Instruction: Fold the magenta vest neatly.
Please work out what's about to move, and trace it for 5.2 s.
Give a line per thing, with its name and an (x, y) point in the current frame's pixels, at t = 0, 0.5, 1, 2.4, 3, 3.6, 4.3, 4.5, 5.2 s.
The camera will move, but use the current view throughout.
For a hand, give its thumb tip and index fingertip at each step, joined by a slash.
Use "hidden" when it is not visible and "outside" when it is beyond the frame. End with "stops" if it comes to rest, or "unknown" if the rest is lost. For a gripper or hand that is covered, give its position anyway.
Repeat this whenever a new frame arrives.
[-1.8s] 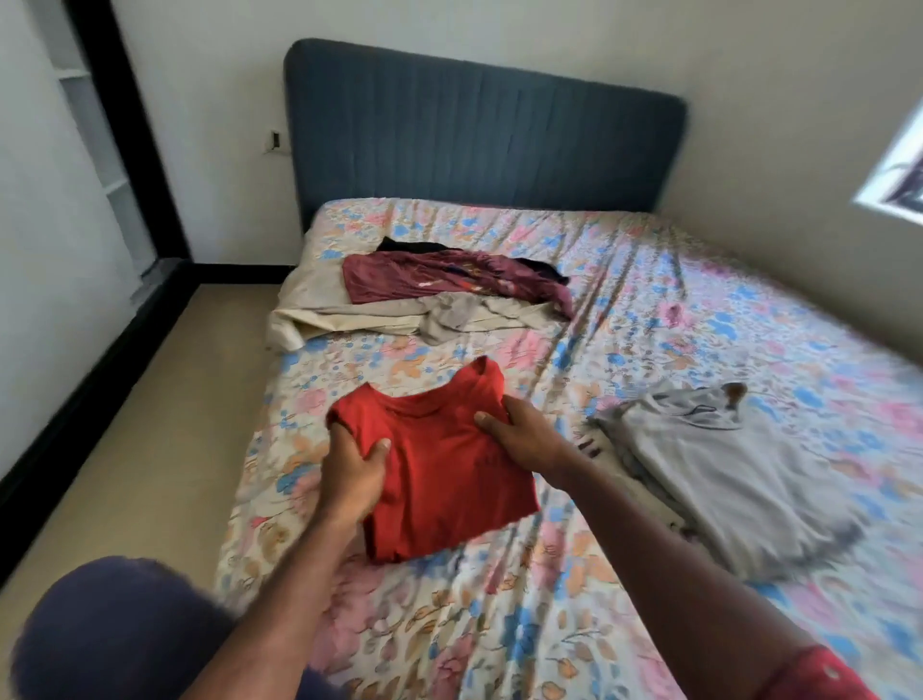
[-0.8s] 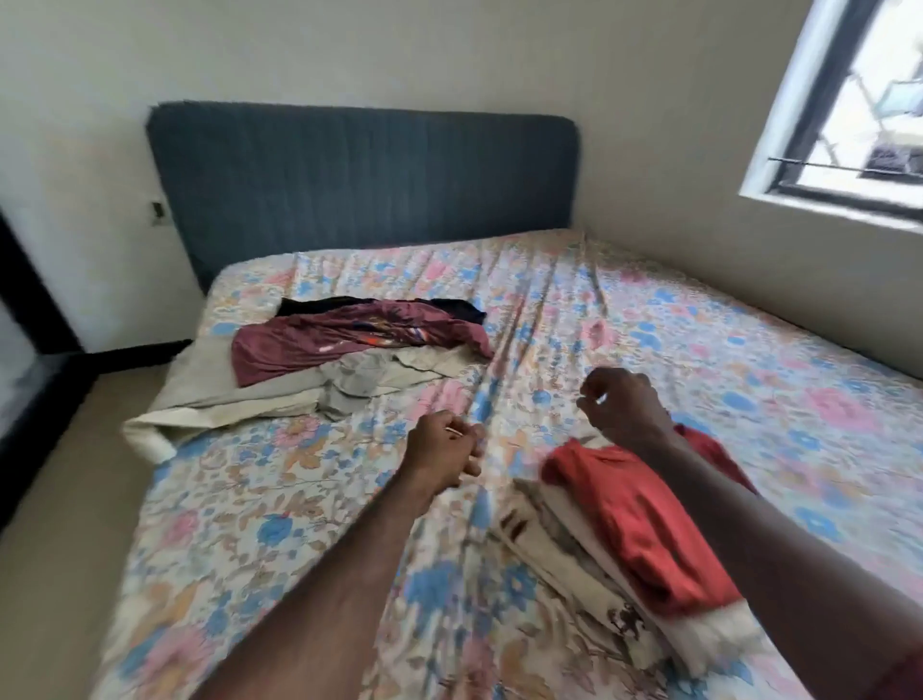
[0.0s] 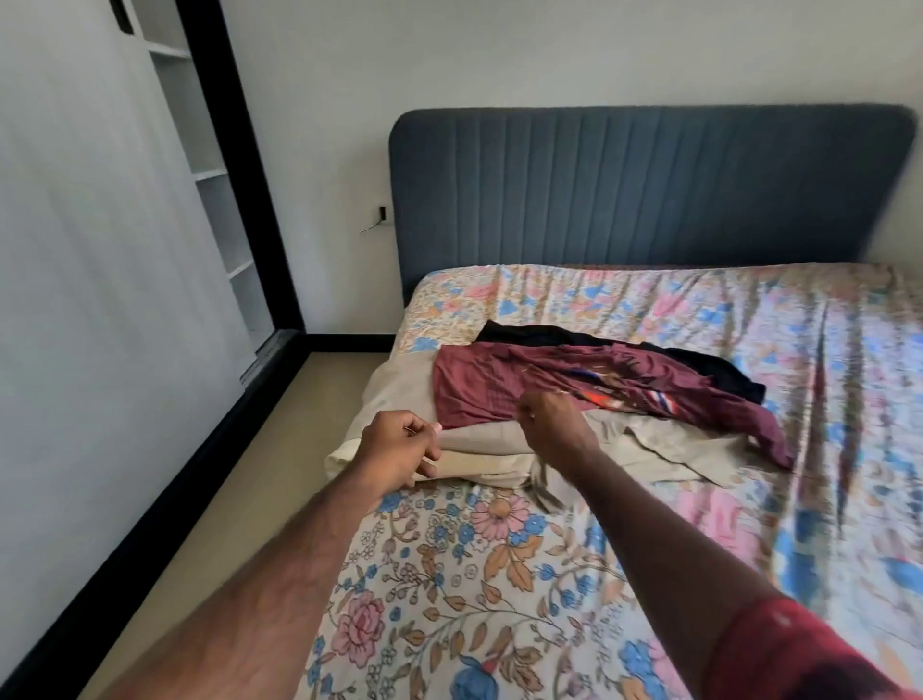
magenta vest: (598, 385) (580, 389) outside outside outside outside outside outside hidden
left hand: (433, 428)/(432, 444) (409, 475)/(422, 501) outside outside outside (269, 616)/(292, 548) unknown
right hand: (521, 413)/(519, 419) (494, 446)/(483, 443) outside outside outside unknown

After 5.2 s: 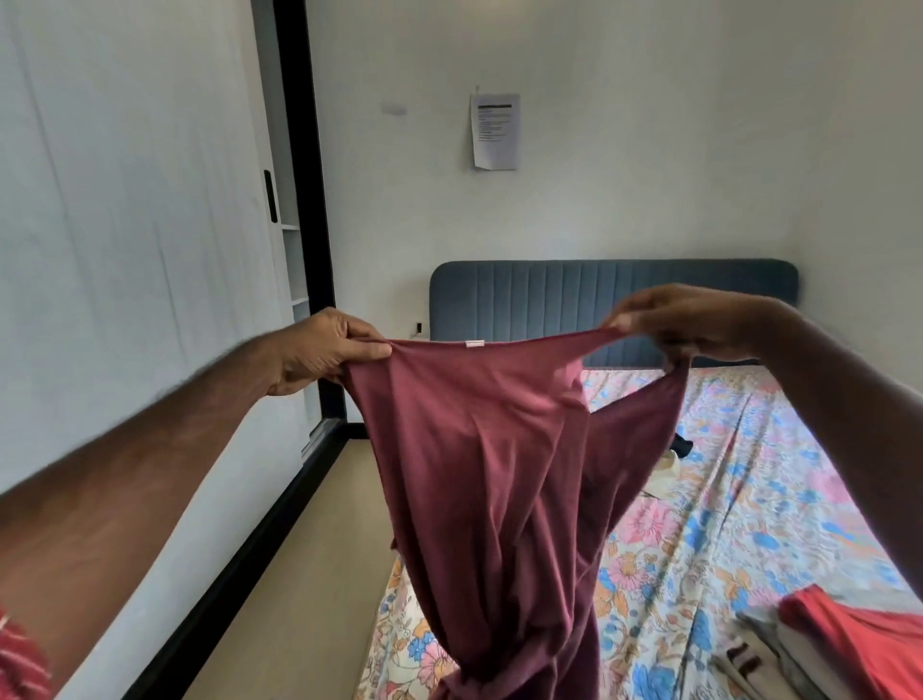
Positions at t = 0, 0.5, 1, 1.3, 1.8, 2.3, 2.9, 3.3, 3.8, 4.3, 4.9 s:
magenta vest: (505, 498) (503, 469) (504, 481) (503, 412) (604, 148) outside (616, 375) (546, 511) (542, 555) (541, 534) (551, 555)
left hand: (398, 346)/(396, 357) (387, 280)/(387, 303) (373, 332)/(375, 336) (400, 238)/(403, 234) (491, 50)/outside outside (486, 285)/(476, 141) (487, 465)/(479, 400) (489, 470)/(481, 456) (480, 438)/(478, 439) (452, 476)/(454, 481)
right hand: (612, 337)/(608, 343) (595, 301)/(576, 303) (613, 313)/(610, 319) (620, 222)/(606, 212) outside outside (667, 243)/(729, 78) (593, 471)/(593, 392) (560, 482)/(574, 455) (574, 439)/(580, 438) (640, 481)/(636, 481)

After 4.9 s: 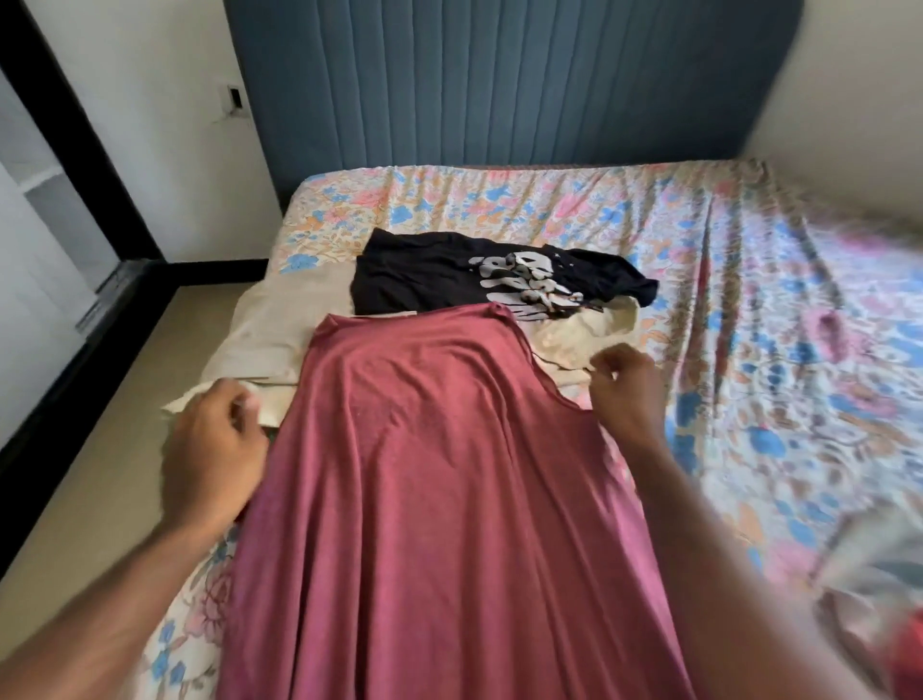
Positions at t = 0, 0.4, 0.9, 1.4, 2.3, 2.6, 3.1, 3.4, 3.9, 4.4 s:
magenta vest: (447, 512) (451, 601) outside outside outside outside outside outside outside outside
left hand: (247, 404)/(253, 412) (204, 518)/(212, 517) outside outside outside outside outside outside outside outside
right hand: (595, 366)/(588, 366) (641, 447)/(640, 458) outside/(656, 677) outside outside outside outside outside outside (180, 569)/(179, 581)

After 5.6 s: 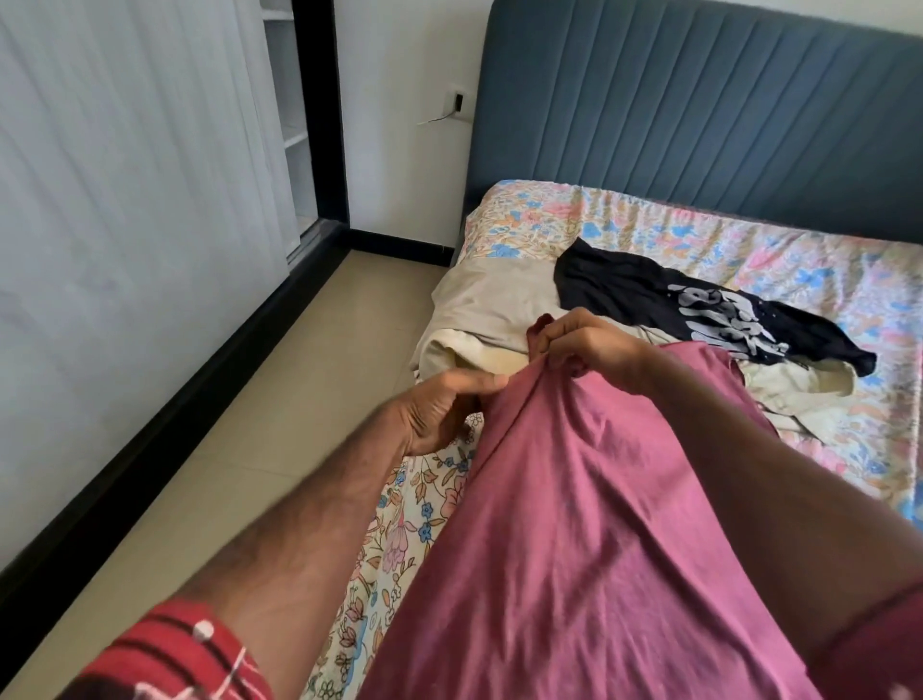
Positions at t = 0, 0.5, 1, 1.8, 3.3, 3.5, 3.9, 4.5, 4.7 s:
magenta vest: (598, 534) (635, 526) (644, 632) outside outside (695, 688) outside outside outside
left hand: (512, 394)/(523, 394) (428, 434)/(428, 419) (411, 667)/(361, 682) outside outside outside outside outside outside
right hand: (552, 366)/(540, 374) (480, 412)/(475, 389) (463, 466)/(454, 446) (665, 541)/(629, 485) (865, 510)/(861, 504) (808, 458)/(796, 450) (688, 629)/(717, 651) outside outside

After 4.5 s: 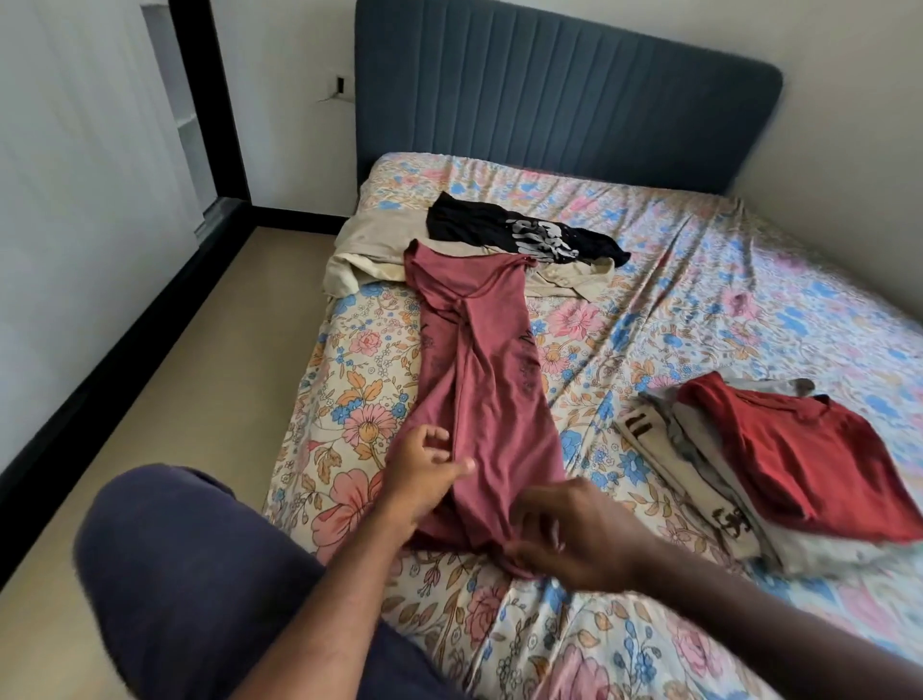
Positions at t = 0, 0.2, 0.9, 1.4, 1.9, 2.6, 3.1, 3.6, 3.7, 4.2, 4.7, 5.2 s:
magenta vest: (476, 404) (474, 410) (479, 399) (478, 368) (469, 403) (475, 396) (470, 394) (473, 396) (473, 414) (477, 435) (477, 385) (478, 381)
left hand: (459, 458)/(445, 434) (366, 451)/(411, 423) (407, 494)/(440, 489) (422, 425)/(414, 439) (407, 472)/(387, 471) (404, 401)/(396, 425) (447, 514)/(448, 445) (404, 507)/(439, 477) (403, 522)/(430, 517) (411, 411)/(423, 417) (439, 301)/(406, 296) (461, 319)/(455, 312)
right hand: (518, 529)/(518, 523) (566, 495)/(529, 461) (538, 470)/(517, 481) (539, 414)/(532, 437) (532, 468)/(553, 459) (547, 407)/(550, 422) (545, 521)/(547, 457) (554, 498)/(534, 487) (557, 506)/(543, 514) (567, 407)/(557, 429) (544, 318)/(552, 331) (524, 331)/(524, 328)

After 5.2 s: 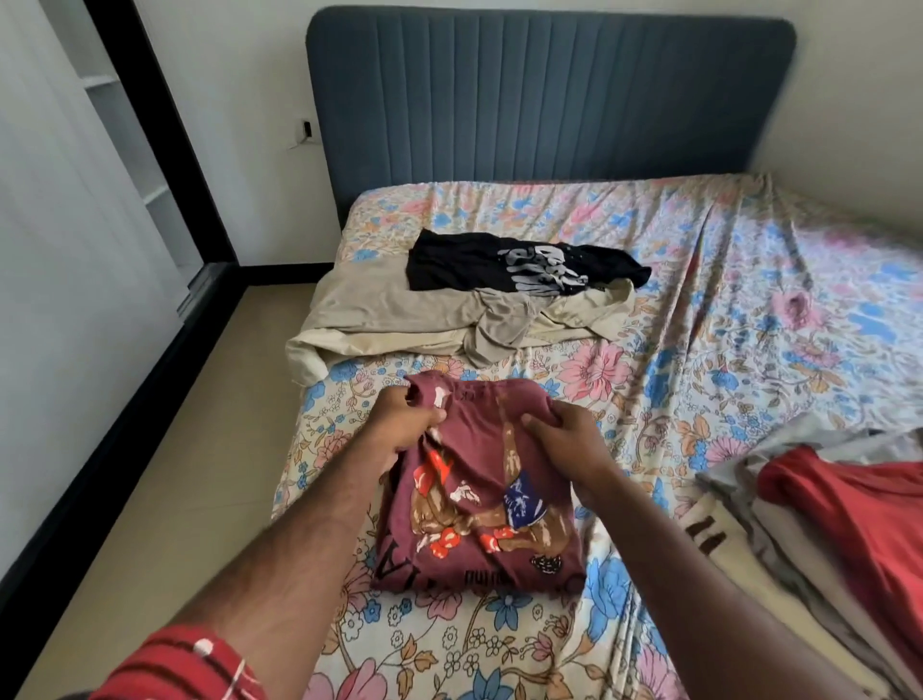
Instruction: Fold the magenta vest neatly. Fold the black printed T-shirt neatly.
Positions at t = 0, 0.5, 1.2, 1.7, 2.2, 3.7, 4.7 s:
magenta vest: (480, 486) (465, 514) (417, 687) (524, 640) outside (745, 311) (745, 311)
black printed T-shirt: (522, 266) (522, 266) (522, 266) (522, 266) (522, 266) (522, 266) (509, 361)
left hand: (447, 411)/(438, 401) (385, 431)/(398, 455) (324, 575)/(308, 651) (431, 523)/(406, 505) (882, 392)/(878, 322) (445, 302)/(443, 312) (503, 432)/(508, 412)
right hand: (530, 416)/(530, 409) (456, 577)/(462, 583) (506, 496)/(525, 523) (600, 482)/(604, 485) outside (527, 303)/(535, 320) (495, 450)/(487, 434)

